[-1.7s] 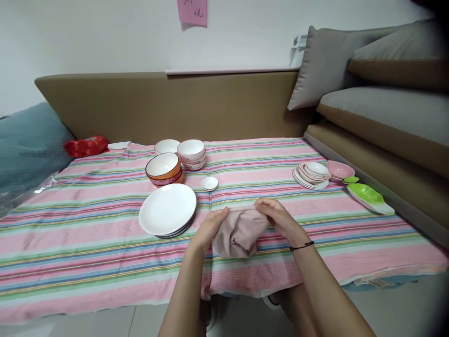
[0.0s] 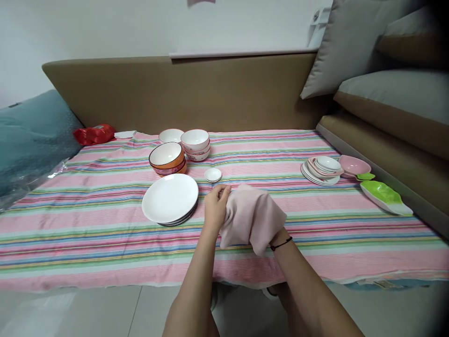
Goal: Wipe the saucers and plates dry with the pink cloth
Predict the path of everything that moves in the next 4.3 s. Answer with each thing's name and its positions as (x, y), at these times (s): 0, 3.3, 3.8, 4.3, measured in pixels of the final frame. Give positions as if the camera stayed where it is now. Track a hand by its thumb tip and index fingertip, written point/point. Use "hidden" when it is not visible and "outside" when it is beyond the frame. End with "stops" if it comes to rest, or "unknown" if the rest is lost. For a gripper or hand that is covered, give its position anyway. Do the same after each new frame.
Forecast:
small white saucer: (213, 174) (218, 172) (217, 172) (270, 192)
left hand: (229, 186)/(233, 190) (221, 174)/(212, 169) (218, 174)/(216, 178) (263, 202)/(265, 201)

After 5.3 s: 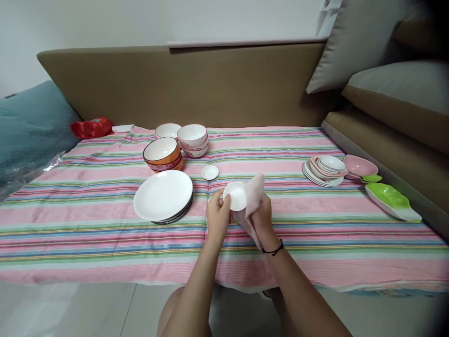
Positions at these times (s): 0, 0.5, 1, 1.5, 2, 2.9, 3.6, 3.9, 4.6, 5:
pink cloth: hidden (244, 203) (241, 203) (238, 207) (234, 205) (238, 199) (234, 202) (235, 204) (235, 208) (230, 211)
small white saucer: (236, 196) (233, 200) (233, 203) (232, 200) (226, 201) (235, 208) (225, 201) (230, 207) (226, 203) (223, 204)
left hand: (233, 195)/(234, 192) (233, 192)/(238, 193) (227, 190)/(229, 211) (225, 190)/(227, 211) (217, 189)/(222, 210) (224, 196)/(230, 212) (223, 199)/(225, 206) (227, 203)/(231, 209) (224, 208)/(230, 204) (220, 201)/(226, 204)

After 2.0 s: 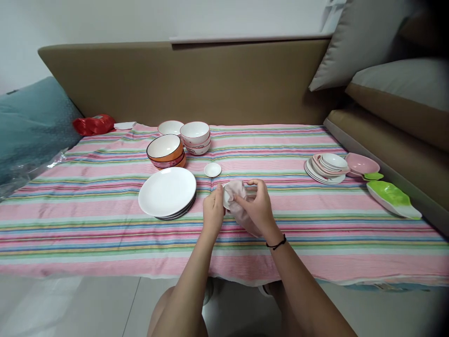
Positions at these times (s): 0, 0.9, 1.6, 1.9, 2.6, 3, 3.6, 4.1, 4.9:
pink cloth: (237, 201) (241, 195) (238, 198) (239, 200) (238, 204) (234, 207) (231, 204) (226, 200) (215, 194)
small white saucer: (230, 197) (239, 204) (229, 197) (233, 203) (230, 199) (226, 200) (224, 205) (212, 197) (196, 189)
left hand: (222, 185)/(226, 206) (228, 192)/(233, 208) (227, 195)/(229, 202) (231, 199)/(235, 205) (227, 204)/(233, 200) (224, 198)/(229, 200) (224, 195)/(225, 207) (213, 193)/(215, 189) (196, 186)/(197, 181)
right hand: (236, 193)/(245, 185) (235, 194)/(244, 195) (241, 194)/(244, 187) (239, 194)/(243, 202) (237, 194)/(239, 192) (234, 194)/(235, 201) (229, 195)/(234, 204) (235, 187)/(235, 189) (217, 210)/(225, 199)

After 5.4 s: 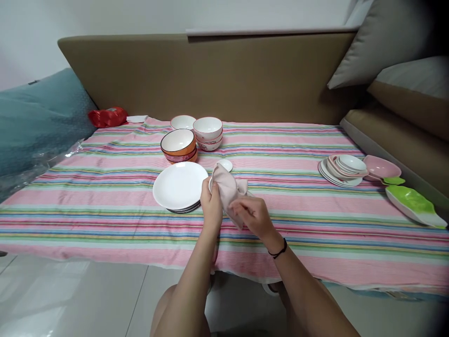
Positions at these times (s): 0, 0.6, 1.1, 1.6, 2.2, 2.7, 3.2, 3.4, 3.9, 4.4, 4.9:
pink cloth: (229, 190) (243, 199) (238, 199) (239, 201) (240, 198) (242, 204) (241, 201) (240, 201) (243, 201) stops
small white saucer: (214, 185) (237, 193) (229, 189) (233, 195) (234, 193) (235, 195) (234, 194) (233, 191) (237, 196) (235, 192) (237, 185)
left hand: (216, 183)/(219, 180) (240, 198)/(241, 185) (232, 188)/(232, 183) (240, 207)/(238, 184) (243, 203)/(237, 182) (238, 201)/(238, 187) (233, 197)/(235, 187) (233, 194)/(237, 186) (235, 196)/(236, 183) (238, 196)/(239, 186) (237, 186)/(235, 183)
right hand: (235, 202)/(234, 210) (249, 188)/(250, 196) (248, 187)/(248, 186) (245, 189)/(251, 200) (245, 188)/(246, 184) (245, 191)/(243, 190) (243, 190)/(249, 200) (244, 191)/(244, 197) (246, 190)/(245, 193) (247, 188)/(253, 198) (249, 185)/(252, 179)

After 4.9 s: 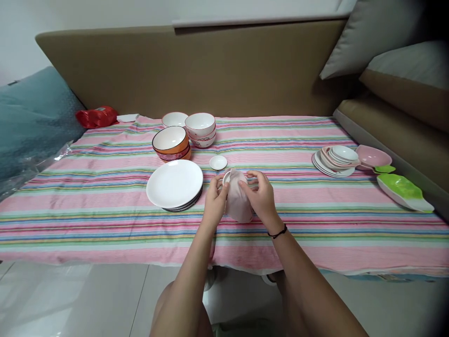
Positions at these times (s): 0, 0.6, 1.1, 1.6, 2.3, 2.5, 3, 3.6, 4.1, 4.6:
pink cloth: (238, 198) (242, 199) (241, 194) (241, 200) (238, 199) (239, 199) (242, 202) (240, 202) (230, 188) (238, 199)
small white saucer: (230, 181) (239, 181) (234, 178) (238, 181) (237, 182) (234, 180) (240, 181) (235, 187) (228, 181) (236, 178)
left hand: (230, 182)/(228, 179) (235, 185)/(237, 177) (234, 184)/(233, 173) (233, 185)/(239, 178) (231, 182)/(232, 174) (227, 181)/(228, 173) (231, 182)/(232, 174) (232, 181)/(234, 180) (225, 180)/(222, 175) (233, 185)/(231, 177)
right hand: (242, 181)/(246, 174) (245, 182)/(246, 187) (237, 184)/(241, 175) (242, 183)/(249, 191) (229, 194)/(238, 178) (236, 185)/(237, 177) (244, 179)/(248, 184) (241, 182)/(234, 179) (226, 196)/(223, 185) (244, 184)/(240, 184)

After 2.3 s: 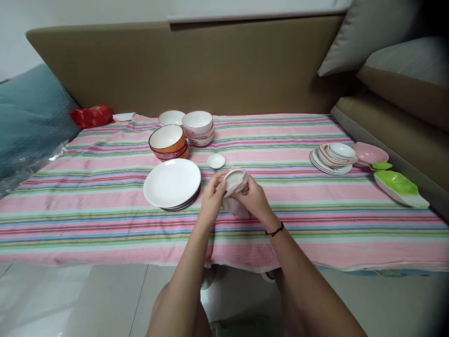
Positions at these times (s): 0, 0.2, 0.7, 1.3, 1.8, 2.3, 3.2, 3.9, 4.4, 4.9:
pink cloth: (236, 198) (237, 197) (239, 201) (238, 201) (227, 187) (236, 198) (231, 198) (233, 197) (235, 188) (241, 189)
small white saucer: (234, 181) (232, 179) (237, 179) (233, 185) (225, 180) (233, 177) (225, 181) (225, 182) (230, 190) (231, 191)
left hand: (228, 181)/(230, 173) (224, 180)/(225, 172) (229, 181)/(229, 173) (229, 180)/(231, 178) (222, 179)/(220, 174) (230, 183)/(228, 176) (226, 183)/(223, 174) (225, 182)/(223, 173) (223, 186)/(231, 181) (220, 178)/(242, 187)
right hand: (227, 193)/(235, 177) (233, 184)/(235, 175) (241, 178)/(246, 183) (238, 181)/(231, 178) (223, 195)/(220, 184) (242, 182)/(237, 183) (230, 199)/(222, 187) (229, 203)/(224, 191) (230, 218)/(222, 194) (233, 222)/(227, 201)

